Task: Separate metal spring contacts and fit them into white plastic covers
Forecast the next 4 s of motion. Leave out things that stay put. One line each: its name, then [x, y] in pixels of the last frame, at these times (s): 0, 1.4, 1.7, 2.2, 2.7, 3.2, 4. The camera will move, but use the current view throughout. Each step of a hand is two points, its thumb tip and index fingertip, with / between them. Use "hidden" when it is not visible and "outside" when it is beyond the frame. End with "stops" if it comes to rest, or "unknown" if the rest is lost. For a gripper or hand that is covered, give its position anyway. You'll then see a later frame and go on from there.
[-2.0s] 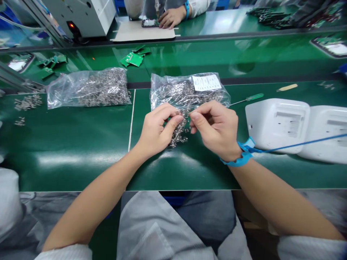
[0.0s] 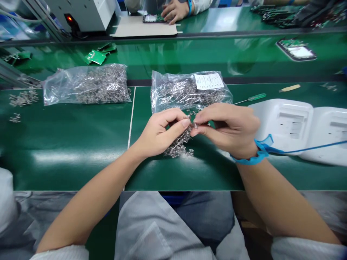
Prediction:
tangled clump of metal spring contacts: [182, 142] [183, 125] [183, 126] [184, 119] [183, 121] [183, 121] [184, 125]
left hand: [191, 123]/[189, 129] [183, 116]/[183, 111] [183, 119]/[180, 111] [181, 117]/[182, 112] [179, 115]/[180, 110] [180, 116]/[181, 108] [182, 119]/[191, 116]
right hand: [189, 136]/[192, 128] [188, 114]/[192, 118] [191, 113]/[193, 118] [192, 109]/[195, 115] [184, 117]/[190, 119] [192, 113]/[195, 115] [189, 125]/[182, 127]

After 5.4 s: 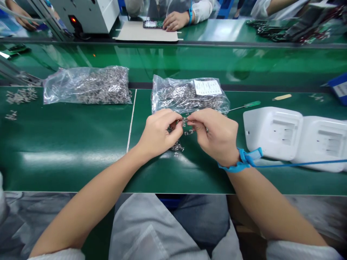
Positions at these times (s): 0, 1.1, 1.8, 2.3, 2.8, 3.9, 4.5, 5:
left hand: [179, 122]/[182, 126] [181, 124]/[187, 123] [179, 122]/[186, 119] [184, 126]/[188, 129] [178, 122]/[179, 126] [184, 124]/[184, 126] [182, 124]/[180, 129] [184, 122]/[184, 126]
right hand: [196, 120]/[184, 122] [195, 120]/[188, 124] [198, 117]/[188, 118] [195, 120]/[184, 120] [183, 124]/[187, 119] [189, 121]/[195, 123] [186, 122]/[185, 120] [191, 126]/[187, 123]

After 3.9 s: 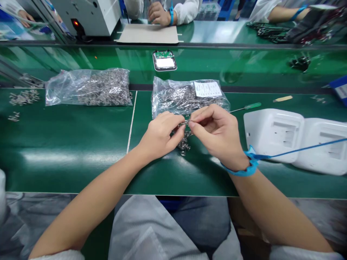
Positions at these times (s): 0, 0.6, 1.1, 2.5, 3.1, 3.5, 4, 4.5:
tangled clump of metal spring contacts: [184, 139] [183, 140] [178, 143] [171, 140] [175, 136] [169, 130] [153, 128] [156, 120]
left hand: [184, 126]/[184, 128] [182, 126]/[180, 131] [184, 124]/[184, 128] [179, 114]/[175, 122] [170, 122]/[167, 116] [155, 117]/[146, 113] [154, 135]/[156, 127] [151, 112]/[147, 112]
right hand: [189, 123]/[195, 125] [186, 124]/[185, 122] [191, 128]/[187, 125] [202, 116]/[194, 120] [205, 112]/[202, 112] [166, 139]/[166, 123] [160, 128]/[159, 123] [151, 129]/[153, 109]

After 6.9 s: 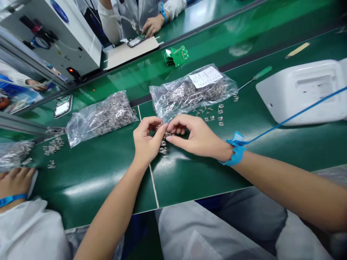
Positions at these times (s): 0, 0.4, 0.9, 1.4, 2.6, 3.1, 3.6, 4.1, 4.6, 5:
tangled clump of metal spring contacts: [164, 139] [167, 134] [150, 130] [163, 136] [174, 135] [176, 136] [175, 138] [176, 138] [177, 137] [181, 135]
left hand: [166, 124]/[160, 121] [167, 124]/[154, 124] [152, 116]/[141, 114] [165, 125]/[155, 126] [167, 128]/[164, 126] [169, 127]/[167, 124] [170, 129]/[169, 127] [170, 131]/[168, 129] [170, 130]/[168, 130] [171, 130]/[166, 127]
right hand: [168, 137]/[171, 132] [171, 130]/[172, 124] [194, 184]/[198, 165] [165, 130]/[166, 126] [180, 122]/[178, 131] [179, 126]/[177, 132] [177, 127]/[178, 134] [177, 127]/[178, 136] [176, 131]/[183, 132] [177, 129]/[176, 122]

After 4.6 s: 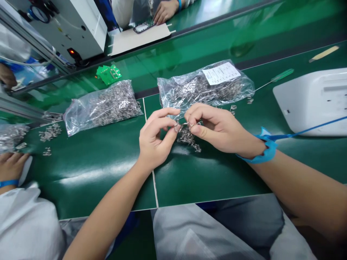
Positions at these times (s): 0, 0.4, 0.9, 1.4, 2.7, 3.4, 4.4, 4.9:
tangled clump of metal spring contacts: [188, 136] [192, 135] [181, 134] [180, 143] [175, 141] [177, 137] [166, 125] [139, 127]
left hand: [180, 128]/[178, 127] [181, 128]/[176, 124] [181, 128]/[174, 119] [183, 131]/[179, 129] [182, 131]/[178, 124] [181, 125]/[175, 118] [166, 111]/[148, 102] [147, 113]/[124, 88]
right hand: [189, 129]/[194, 131] [189, 127]/[188, 120] [187, 126]/[185, 128] [189, 131]/[195, 127] [185, 126]/[184, 125] [184, 130]/[183, 119] [188, 119]/[192, 110] [195, 111]/[195, 112]

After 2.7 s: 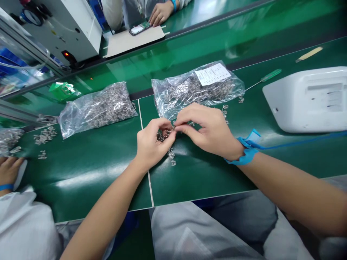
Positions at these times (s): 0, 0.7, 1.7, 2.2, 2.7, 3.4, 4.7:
tangled clump of metal spring contacts: [169, 141] [170, 138] [158, 126] [130, 128] [140, 119] [152, 126] [152, 126]
left hand: [175, 131]/[171, 125] [173, 126]/[168, 119] [157, 113]/[140, 104] [138, 115]/[115, 91] [133, 111]/[118, 99] [144, 130]/[141, 126] [144, 125]/[138, 120]
right hand: [177, 126]/[176, 126] [176, 131]/[174, 120] [180, 119]/[184, 111] [186, 112]/[187, 113] [192, 106]/[192, 109] [172, 147]/[171, 142] [190, 107]/[189, 111]

